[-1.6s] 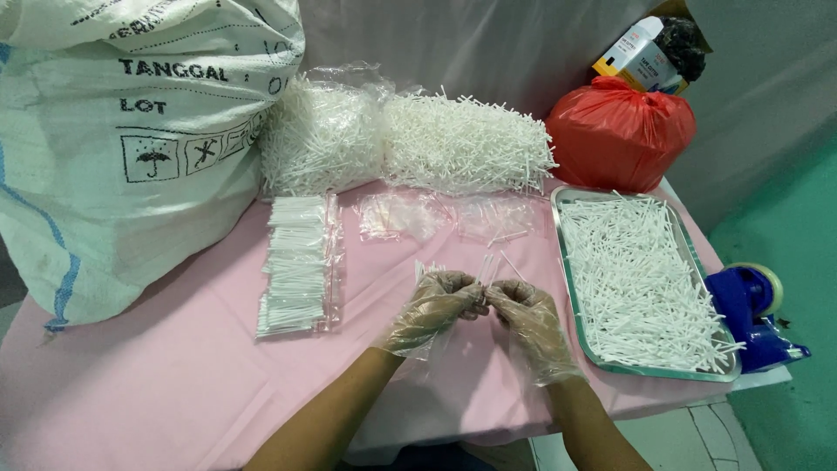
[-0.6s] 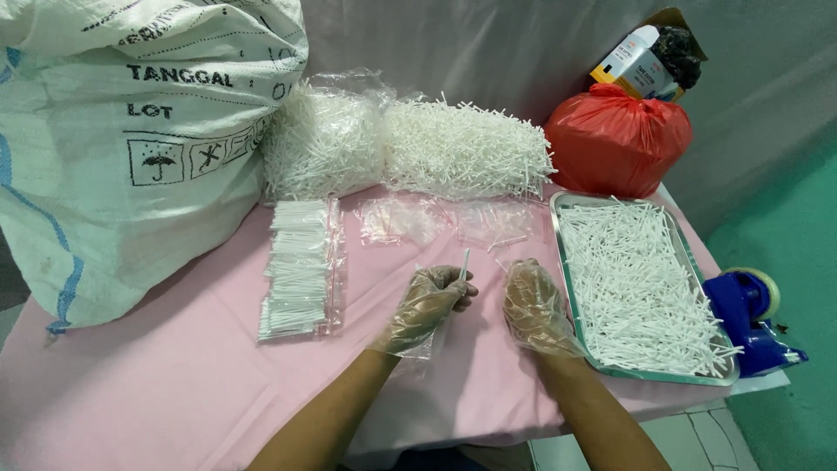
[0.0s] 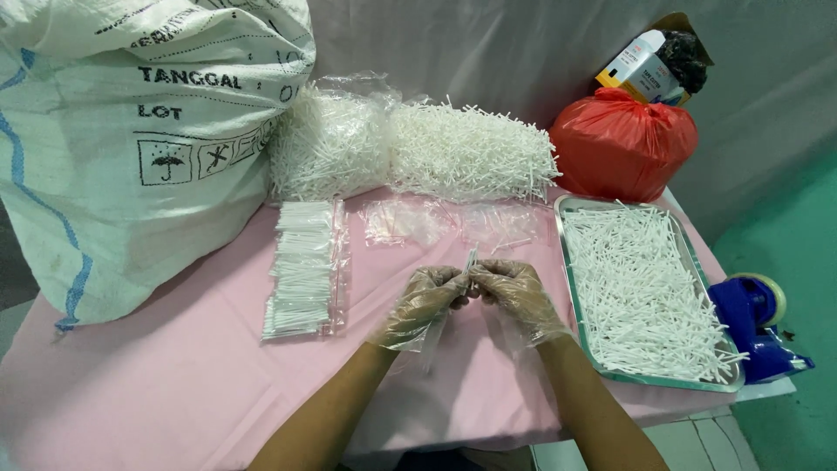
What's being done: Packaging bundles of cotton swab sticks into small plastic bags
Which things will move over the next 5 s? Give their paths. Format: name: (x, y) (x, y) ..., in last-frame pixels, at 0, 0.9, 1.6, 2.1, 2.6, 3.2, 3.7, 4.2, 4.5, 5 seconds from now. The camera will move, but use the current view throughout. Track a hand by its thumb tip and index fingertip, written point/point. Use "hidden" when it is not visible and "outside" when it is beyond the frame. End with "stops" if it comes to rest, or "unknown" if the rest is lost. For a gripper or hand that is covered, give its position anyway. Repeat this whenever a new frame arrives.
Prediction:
bundle of white cotton swabs: (471, 266) (439, 289) stops
small clear plastic bag: hidden hidden hidden hidden hidden (461, 218) (461, 204) (462, 205) (428, 230) (418, 248)
left hand: (470, 276)/(471, 283) (445, 290)/(454, 304) (406, 282)/(406, 288) (428, 286)/(423, 280) (425, 280)/(420, 284) (424, 279)/(418, 282) (428, 275)/(421, 276) (433, 272)/(425, 274) (391, 220)/(419, 239) (435, 240)/(429, 231)
right hand: (473, 271)/(470, 269) (449, 292)/(451, 302) (478, 264)/(441, 233) (429, 240)/(427, 239) (449, 232)/(442, 230) (456, 228)/(449, 211) (457, 218)/(466, 191) (464, 212)/(457, 207) (438, 233)/(432, 228) (425, 253)/(423, 260)

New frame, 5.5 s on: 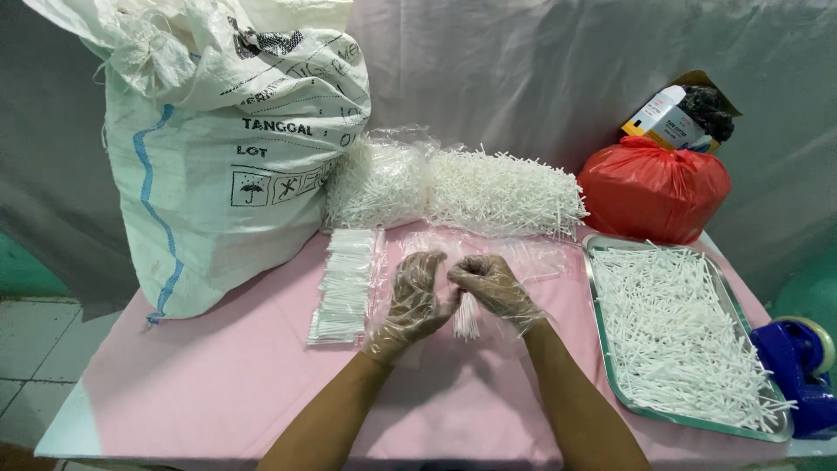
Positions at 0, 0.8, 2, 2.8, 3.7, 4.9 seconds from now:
left hand: (458, 275)/(442, 249) (466, 284)/(446, 249) (461, 289)/(451, 255) (458, 280)/(452, 262) (461, 288)/(451, 259) (464, 301)/(452, 269)
right hand: (444, 274)/(447, 280) (462, 272)/(464, 277) (462, 268)/(460, 273) (454, 281)/(447, 273) (456, 279)/(451, 281) (470, 307)/(479, 309)

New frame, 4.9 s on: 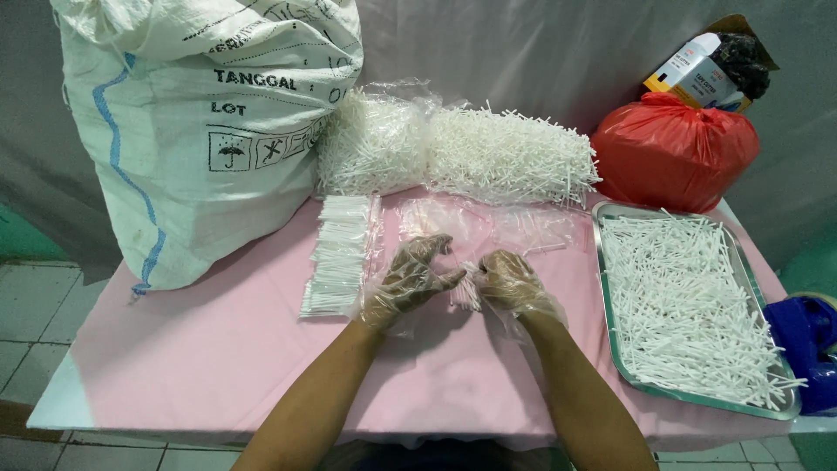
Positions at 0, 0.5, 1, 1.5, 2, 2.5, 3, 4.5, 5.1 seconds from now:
bundle of white cotton swabs: (466, 287) (464, 269) (453, 266) (454, 265) (455, 263) (451, 260) (450, 265) (434, 248) (438, 252)
small clear plastic bag: (447, 260) (446, 264) (447, 266) (448, 265) (450, 264) (447, 261) (449, 265) (434, 248) (438, 252)
left hand: (463, 275)/(452, 240) (462, 278)/(452, 244) (468, 288)/(460, 251) (466, 276)/(459, 250) (472, 279)/(463, 255) (472, 266)/(462, 239) (456, 244)/(467, 226) (442, 237)/(446, 235) (445, 235)/(449, 239)
right hand: (470, 279)/(479, 281) (474, 270)/(478, 281) (466, 262)/(464, 253) (473, 261)/(462, 249) (476, 251)/(462, 245) (471, 250)/(463, 241) (450, 264)/(446, 236) (456, 300)/(484, 301) (456, 297)/(474, 300)

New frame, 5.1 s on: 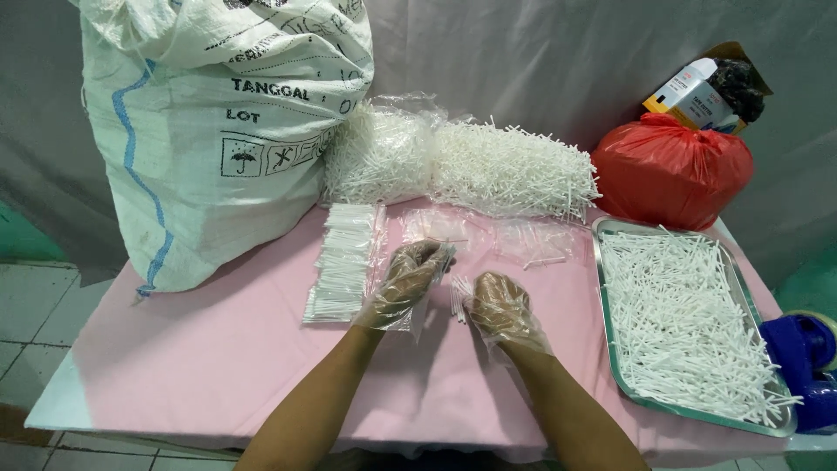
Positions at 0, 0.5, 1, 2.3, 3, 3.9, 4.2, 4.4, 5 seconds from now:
bundle of white cotton swabs: (442, 260) (441, 260) (455, 261) (453, 271) (451, 267) (440, 253) (446, 255) (441, 254) (459, 267)
left hand: (450, 244)/(453, 248) (445, 243)/(455, 245) (456, 257)/(462, 252) (452, 248)/(454, 249) (449, 244)/(446, 246) (435, 239)/(444, 238) (435, 241)/(440, 248) (436, 239)/(444, 243) (455, 260)/(457, 267)
right hand: (459, 306)/(477, 310) (473, 291)/(479, 296) (489, 256)/(483, 257) (469, 260)/(463, 235) (461, 251)/(462, 236) (459, 303)/(471, 302) (463, 292)/(473, 296) (469, 291)/(476, 292) (490, 248)/(484, 252)

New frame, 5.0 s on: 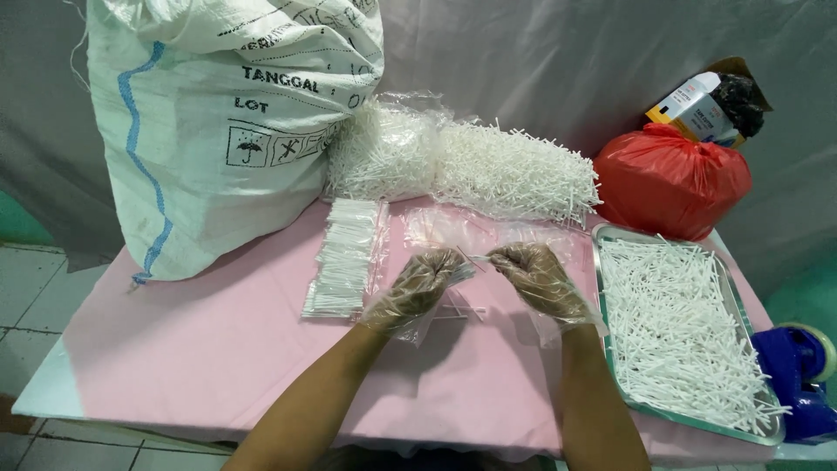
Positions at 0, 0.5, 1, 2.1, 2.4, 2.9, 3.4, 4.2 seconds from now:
left hand: (456, 263)/(458, 271) (465, 267)/(469, 275) (465, 257)/(474, 264) (464, 252)/(477, 252) (464, 252)/(475, 249) (459, 254)/(468, 249) stops
right hand: (493, 253)/(486, 257) (488, 260)/(480, 259) (484, 256)/(475, 253) (487, 253)/(474, 244) (488, 259)/(473, 234) (492, 250)/(483, 225) (498, 248)/(492, 224) (473, 255)/(474, 240)

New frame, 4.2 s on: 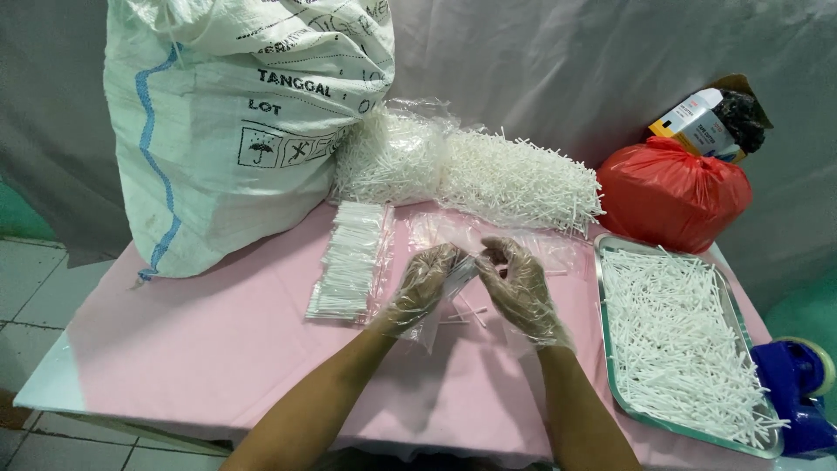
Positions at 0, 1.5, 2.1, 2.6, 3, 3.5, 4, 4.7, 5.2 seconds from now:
bundle of white cotton swabs: (459, 273) (444, 259) (441, 260) (439, 259) (443, 262) (454, 271) (459, 276) (435, 249) (434, 254)
small clear plastic bag: (460, 272) (447, 255) (445, 257) (443, 255) (447, 258) (457, 269) (460, 273) (438, 246) (437, 251)
left hand: (463, 261)/(466, 250) (463, 262)/(442, 236) (459, 256)/(438, 230) (461, 261)/(443, 235) (454, 264)/(443, 229) (471, 284)/(462, 241) (489, 289)/(462, 266) (454, 246)/(439, 226) (446, 247)/(436, 221)
right hand: (477, 261)/(478, 246) (469, 311)/(480, 312) (492, 280)/(503, 281) (456, 287)/(460, 292) (504, 249)/(500, 255) (490, 264)/(484, 260) (483, 263)/(474, 246) (431, 311)/(444, 302) (461, 273)/(464, 282)

